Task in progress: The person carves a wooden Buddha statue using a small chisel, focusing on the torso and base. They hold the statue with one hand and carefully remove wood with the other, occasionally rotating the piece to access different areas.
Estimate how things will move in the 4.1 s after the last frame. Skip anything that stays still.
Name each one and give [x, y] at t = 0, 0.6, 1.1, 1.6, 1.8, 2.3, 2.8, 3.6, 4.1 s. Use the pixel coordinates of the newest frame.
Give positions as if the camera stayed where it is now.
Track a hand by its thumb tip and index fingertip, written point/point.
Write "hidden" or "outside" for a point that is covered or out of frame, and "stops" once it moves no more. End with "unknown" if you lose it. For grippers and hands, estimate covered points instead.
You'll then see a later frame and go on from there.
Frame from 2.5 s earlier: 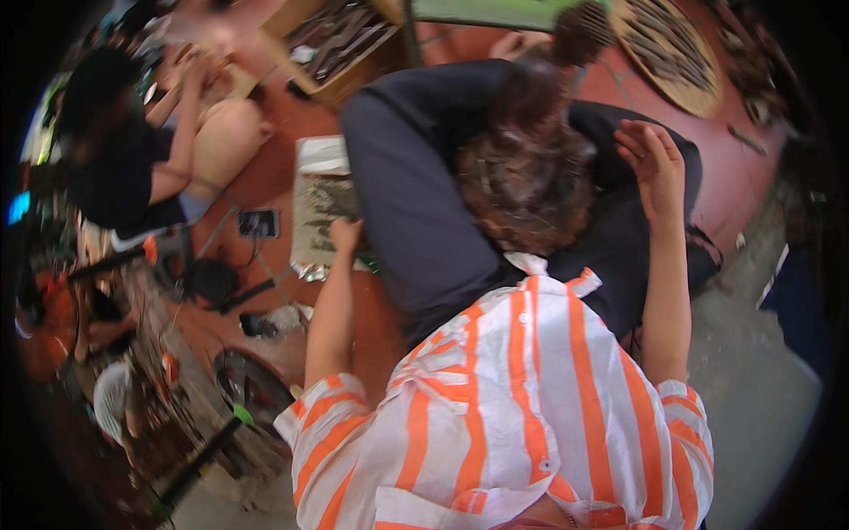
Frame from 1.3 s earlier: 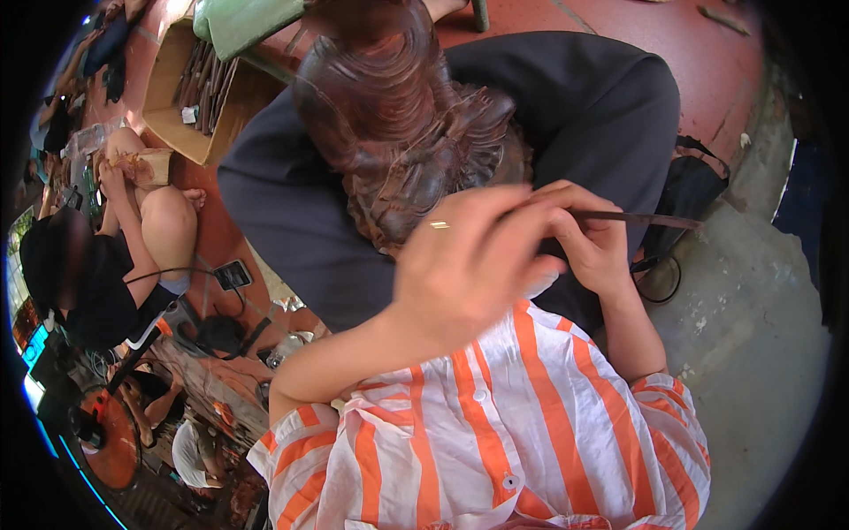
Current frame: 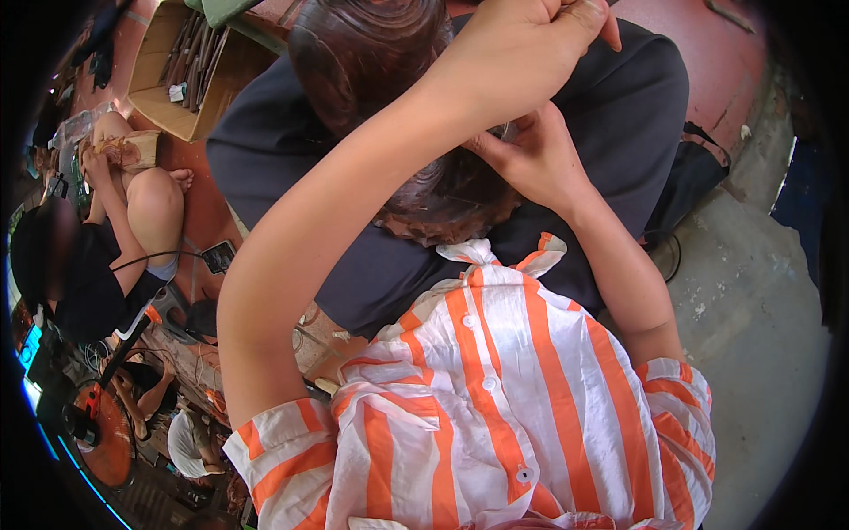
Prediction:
dark wooden Buddha statue: [398, 93] [396, 94] [397, 91] [392, 91] [391, 91] [389, 91] [388, 93] [378, 88] [376, 85]
small metal chisel: [564, 11] [582, 35] [557, 27] [540, 14] [547, 21] [543, 20] [540, 19] hidden hidden
left hand: [604, 10]/[602, 44] [611, 30]/[603, 51] [595, 30]/[600, 31] [578, 16]/[589, 15] [575, 20]/[587, 19] [578, 9]/[589, 9] [573, 16]/[580, 19] outside outside
right hand: [448, 148]/[450, 125] [454, 143]/[456, 121] [456, 149]/[456, 113] [450, 147]/[449, 111] [448, 152]/[447, 119] [450, 139]/[449, 111] [446, 152]/[445, 124] [443, 142]/[450, 119] [438, 129]/[458, 109]

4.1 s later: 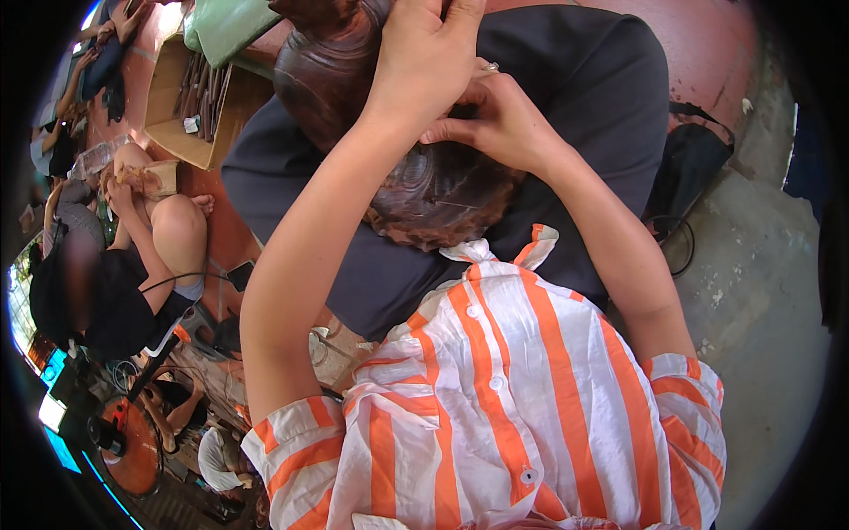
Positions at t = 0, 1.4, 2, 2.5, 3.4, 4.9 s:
dark wooden Buddha statue: [365, 109] [367, 108] [366, 111] [366, 111] [364, 105] [397, 100]
small metal chisel: hidden hidden hidden hidden [506, 21] [503, 117]
left hand: outside outside outside outside [544, 17]/[562, 27] [573, 72]/[554, 108]
right hand: [425, 142]/[443, 121] [420, 135]/[435, 112] [425, 143]/[426, 115] [420, 140]/[426, 114] [434, 143]/[439, 118] [415, 158]/[433, 143]

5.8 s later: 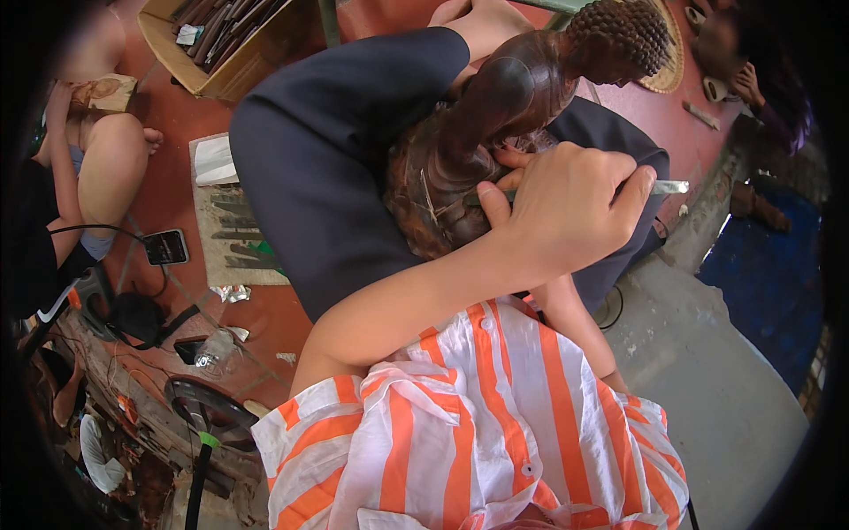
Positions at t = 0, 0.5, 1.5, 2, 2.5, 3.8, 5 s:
left hand: [656, 175]/[613, 200] [660, 180]/[620, 197] [657, 181]/[627, 194] [655, 169]/[623, 182] [657, 170]/[623, 179] [652, 168]/[621, 176] [650, 174]/[617, 183]

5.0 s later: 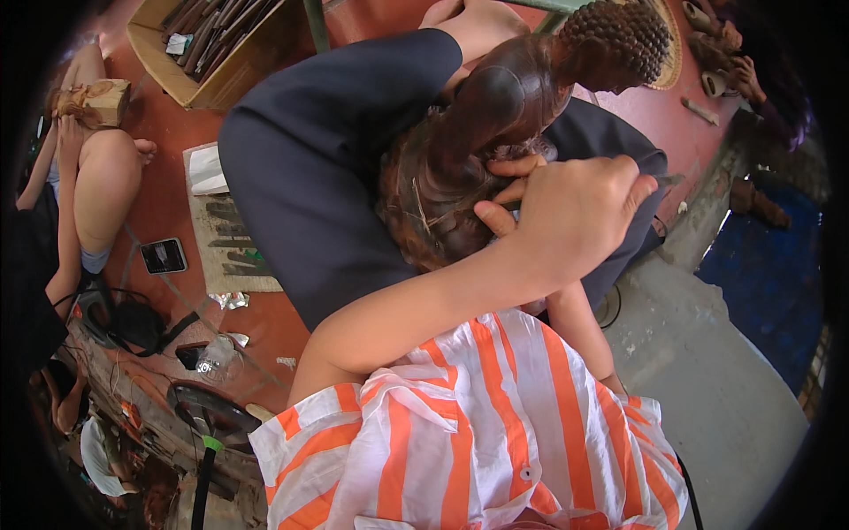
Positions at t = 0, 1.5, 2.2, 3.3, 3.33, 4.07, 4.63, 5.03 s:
small metal chisel: [594, 193] [596, 196] [597, 206] [596, 221] [596, 220] [596, 234] [597, 227] [598, 227]
left hand: [650, 183]/[616, 191] [660, 192]/[622, 196] [664, 222]/[627, 212] [652, 234]/[622, 231] [654, 237]/[624, 233] [651, 252]/[619, 242] stops

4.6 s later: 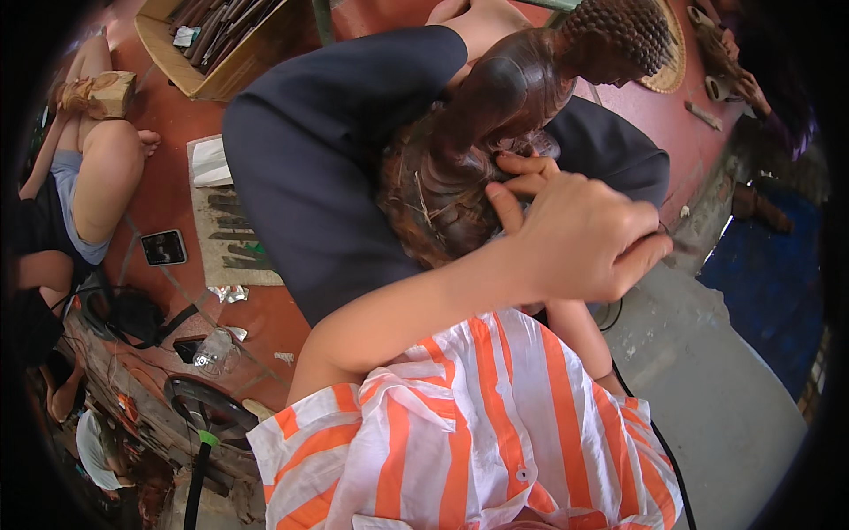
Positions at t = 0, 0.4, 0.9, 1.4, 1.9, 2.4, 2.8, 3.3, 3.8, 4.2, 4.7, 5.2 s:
small metal chisel: [597, 220] [598, 220] [600, 231] [600, 197] [600, 212] [595, 231] [596, 207] [605, 205] [597, 225] [598, 230] [597, 216] [596, 233]
left hand: [658, 248]/[619, 243] [652, 247]/[620, 242] [658, 259]/[626, 244] [659, 207]/[626, 205] [667, 239]/[638, 224] [652, 262]/[622, 240] [661, 225]/[626, 214] [664, 233]/[635, 218] [657, 252]/[626, 233] [644, 264]/[616, 243] [648, 252]/[619, 229] [653, 262]/[618, 238]
right hand: [487, 188]/[501, 184] [487, 191]/[498, 184] [487, 195]/[498, 190] [481, 197]/[494, 185] [492, 188]/[505, 177] [486, 203]/[494, 192] [482, 197]/[494, 183] [491, 184]/[497, 177] [487, 196]/[489, 187] [483, 206]/[495, 191] [481, 188]/[487, 185] [475, 203]/[482, 193]

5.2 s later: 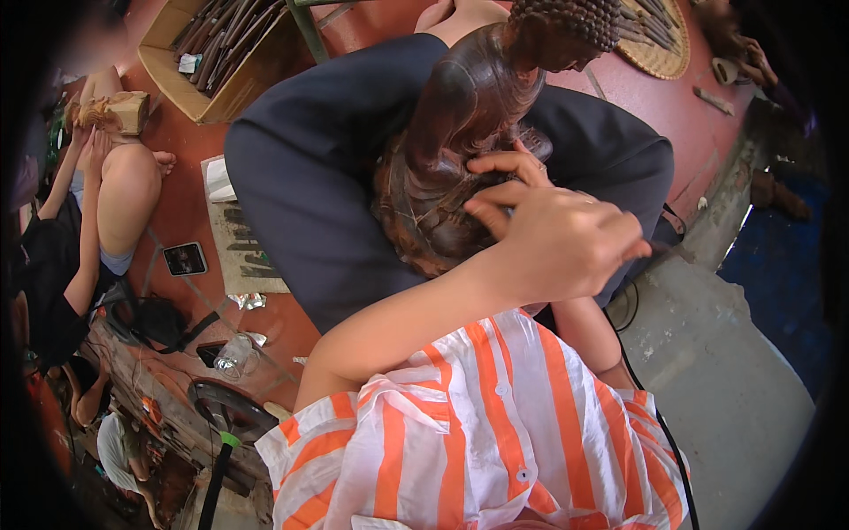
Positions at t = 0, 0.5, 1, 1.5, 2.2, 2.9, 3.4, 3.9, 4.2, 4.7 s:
dark wooden Buddha statue: [459, 127] [456, 125] [463, 135] [459, 141] [462, 144] [458, 133] stops
small metal chisel: [586, 231] [591, 216] [599, 238] [592, 208] [596, 229] [584, 215] [576, 219] [582, 218] [589, 222] [591, 226]
left hand: [649, 259]/[611, 234] [651, 253]/[619, 232] [667, 287]/[635, 261] [659, 224]/[611, 217] [660, 273]/[633, 254] [640, 247]/[601, 232] [637, 254]/[592, 238] [642, 255]/[606, 237] stops
right hand: [466, 206]/[473, 196] [477, 184]/[484, 175] [507, 196]/[512, 185] [458, 193]/[473, 184] [505, 191]/[510, 182] [466, 202]/[471, 187] [461, 204]/[467, 187] [472, 202]/[473, 190] [480, 194]/[485, 184] [474, 209]/[478, 194]

